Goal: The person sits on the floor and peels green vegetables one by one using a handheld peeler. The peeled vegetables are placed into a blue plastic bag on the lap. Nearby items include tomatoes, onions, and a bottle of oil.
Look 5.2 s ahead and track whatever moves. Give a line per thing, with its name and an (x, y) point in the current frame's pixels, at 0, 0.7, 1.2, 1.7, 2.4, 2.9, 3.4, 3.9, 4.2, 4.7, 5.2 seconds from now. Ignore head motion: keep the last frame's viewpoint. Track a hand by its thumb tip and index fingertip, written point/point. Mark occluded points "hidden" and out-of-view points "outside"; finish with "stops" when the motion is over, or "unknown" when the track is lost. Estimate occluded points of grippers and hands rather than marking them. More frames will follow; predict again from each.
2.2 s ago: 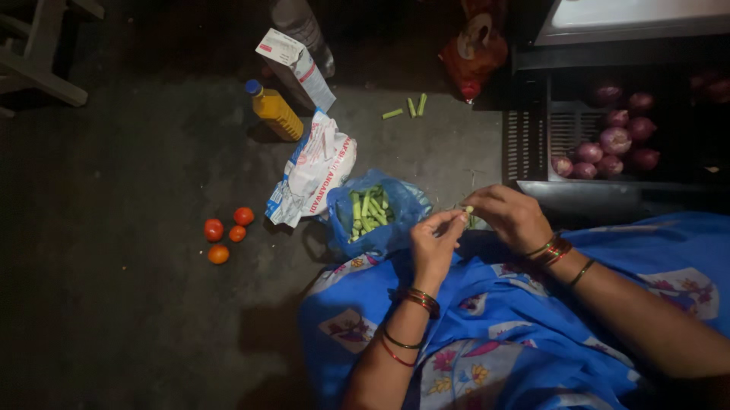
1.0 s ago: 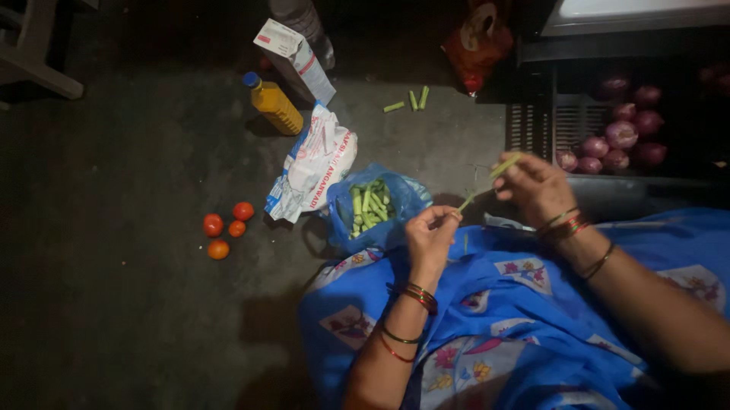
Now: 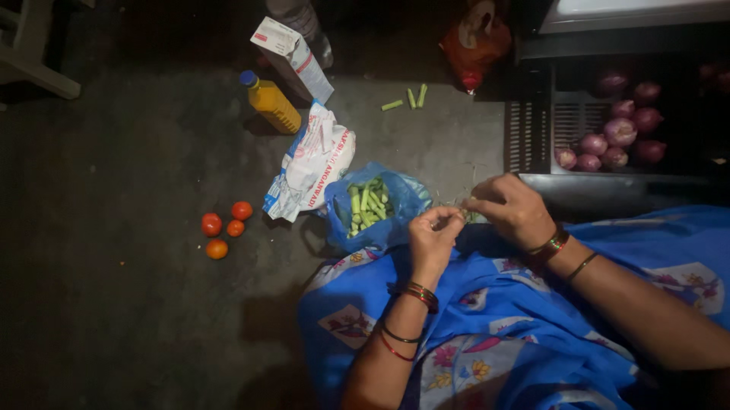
slender green vegetable piece: (468, 210) (440, 170) (421, 101) hidden hidden hidden hidden hidden hidden hidden hidden
thick green vegetable piece: hidden hidden hidden hidden hidden hidden hidden hidden (388, 181) (470, 191) (463, 203)
left hand: (460, 216)/(460, 214) (460, 216)/(458, 215) (473, 222)/(472, 217) (462, 211)/(465, 207) (456, 204)/(459, 200) (464, 206)/(466, 200) (469, 226)/(464, 215) (468, 231)/(460, 225) (468, 222)/(466, 215) (459, 204)/(462, 198) (458, 211)/(463, 212)
right hand: (482, 208)/(466, 203) (447, 182)/(444, 169) (420, 109)/(414, 102) (388, 105)/(382, 100) (401, 94)/(411, 78) (386, 167)/(368, 154) (361, 183)/(362, 181) (372, 186)/(363, 178) (400, 191)/(380, 168) (469, 203)/(463, 184) (474, 208)/(456, 197)

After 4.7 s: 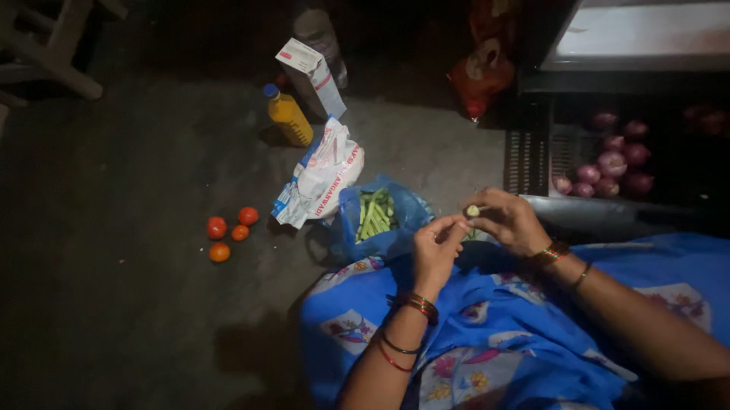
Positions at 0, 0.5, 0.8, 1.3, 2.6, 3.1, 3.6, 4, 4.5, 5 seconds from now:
thick green vegetable piece: (472, 212) (466, 223) (459, 229) (481, 202) (457, 225) (479, 200) (492, 184) (472, 213) (469, 224) (458, 224)
left hand: (461, 224)/(464, 219) (460, 231)/(464, 232) (454, 234)/(456, 233) (451, 229)/(454, 227) (451, 232)/(453, 232) (453, 230)/(457, 228) (458, 227)/(456, 227) (461, 225)/(462, 222) (459, 229)/(460, 228) (446, 230)/(450, 231)
right hand: (471, 223)/(467, 206) (476, 228)/(460, 216) (477, 238)/(453, 222) (482, 215)/(473, 198) (474, 232)/(457, 221) (483, 209)/(477, 191) (492, 195)/(493, 178) (473, 220)/(474, 206) (474, 226)/(475, 216) (468, 233)/(463, 214)

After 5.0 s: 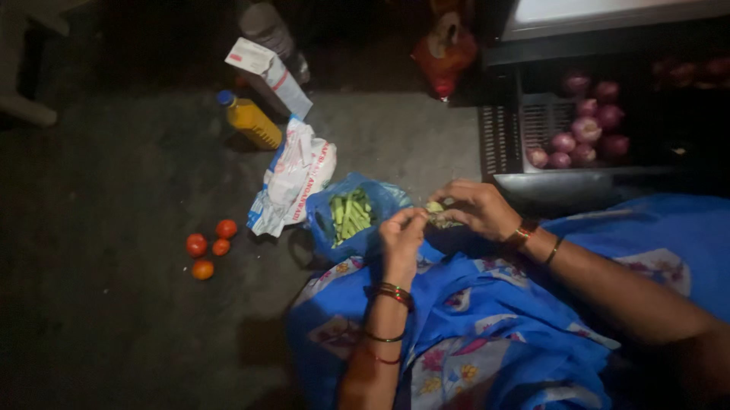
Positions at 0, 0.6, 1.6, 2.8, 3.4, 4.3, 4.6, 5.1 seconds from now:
blue plastic bag of vegetable pieces: (355, 215) (355, 215) (355, 215) (355, 215) (355, 215) (355, 215) (355, 215) (339, 213)
thick green vegetable piece: (433, 208) (457, 173) (442, 202) (448, 189) (441, 207) (491, 131) (466, 153) hidden
left hand: (423, 215)/(427, 215) (432, 212)/(435, 212) (434, 210)/(436, 208) (435, 210)/(437, 205) (433, 211)/(435, 210) (426, 207)/(423, 208) (346, 217)/(339, 209) (284, 222)/(278, 209)
right hand: (443, 218)/(436, 198) (464, 179)/(454, 166) (448, 204)/(441, 192) (451, 199)/(449, 184) (448, 205)/(449, 199) (491, 140)/(485, 129) (470, 162)/(459, 152) (368, 234)/(346, 217)

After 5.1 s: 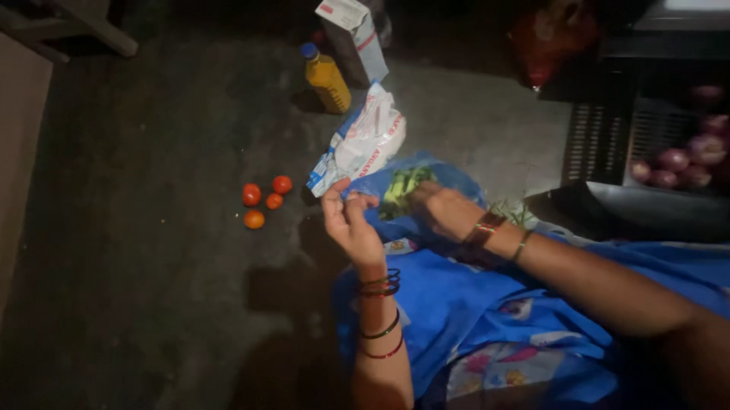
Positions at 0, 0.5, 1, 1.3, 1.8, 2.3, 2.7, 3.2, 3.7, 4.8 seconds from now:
blue plastic bag of vegetable pieces: (411, 196) (412, 205) (500, 185) (512, 185) (509, 181) (490, 187) (492, 185) (501, 182) (508, 193) (487, 182)
thick ridged green vegetable piece: hidden hidden hidden hidden hidden hidden hidden (487, 192) (525, 208) (464, 179)
left hand: (354, 195)/(349, 180) (365, 187)/(343, 166) (464, 199)/(453, 156) (485, 231)/(485, 182) (478, 224)/(476, 170) (463, 221)/(459, 174) (455, 221)/(454, 184) (456, 212)/(457, 185) (469, 205)/(467, 180) (451, 204)/(444, 178)
right hand: (431, 222)/(410, 200) (439, 249)/(435, 234) (524, 196)/(524, 185) (562, 182)/(560, 175) (524, 190)/(514, 179) (501, 189)/(500, 168) (503, 198)/(495, 177) (500, 209)/(478, 190) (537, 220)/(506, 190) (469, 190)/(467, 177)

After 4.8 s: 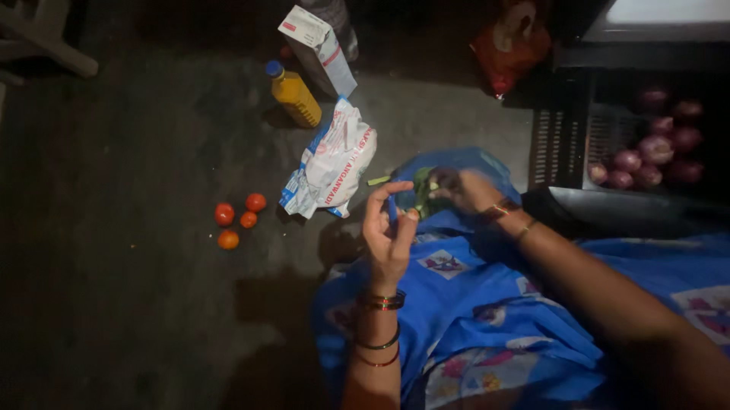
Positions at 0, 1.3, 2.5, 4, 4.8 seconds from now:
thick ridged green vegetable piece: (433, 186) (500, 227) (495, 218) (583, 160) (516, 215)
left hand: (413, 212)/(406, 187) (488, 231)/(489, 225) (484, 226)/(488, 226) (514, 229)/(514, 235) (509, 222)/(506, 218)
right hand: (439, 196)/(436, 183) (508, 230)/(516, 224) (501, 227)/(491, 215) (580, 165)/(570, 158) (526, 220)/(522, 204)

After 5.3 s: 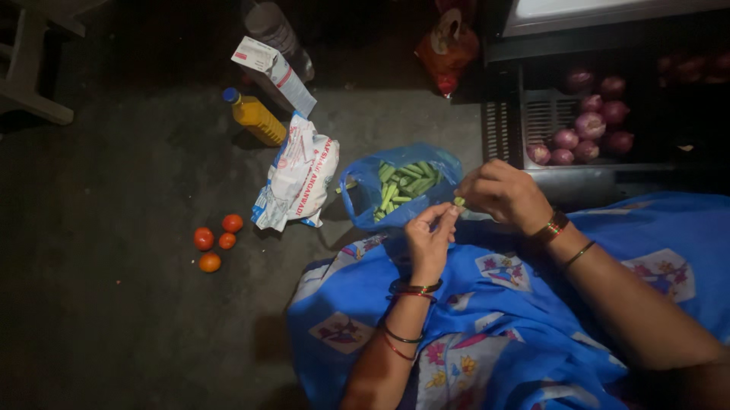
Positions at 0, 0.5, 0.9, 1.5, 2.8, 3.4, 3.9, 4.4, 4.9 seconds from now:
thick ridged green vegetable piece: (459, 202) (467, 193) (500, 154) (424, 169) (470, 199) (460, 198) (458, 198) (458, 199) (484, 178)
left hand: (455, 210)/(456, 206) (452, 214)/(454, 213) (469, 216)/(468, 214) (452, 221)/(446, 218) (455, 225)/(446, 209) (455, 221)/(452, 208) (455, 219)/(452, 209) (456, 218)/(455, 217) (448, 215)/(444, 212)
right hand: (469, 200)/(466, 195) (470, 199)/(466, 187) (509, 150)/(498, 134) (442, 186)/(426, 166) (482, 181)/(470, 186) (473, 197)/(451, 183) (470, 204)/(456, 184) (469, 209)/(453, 184) (493, 186)/(479, 159)

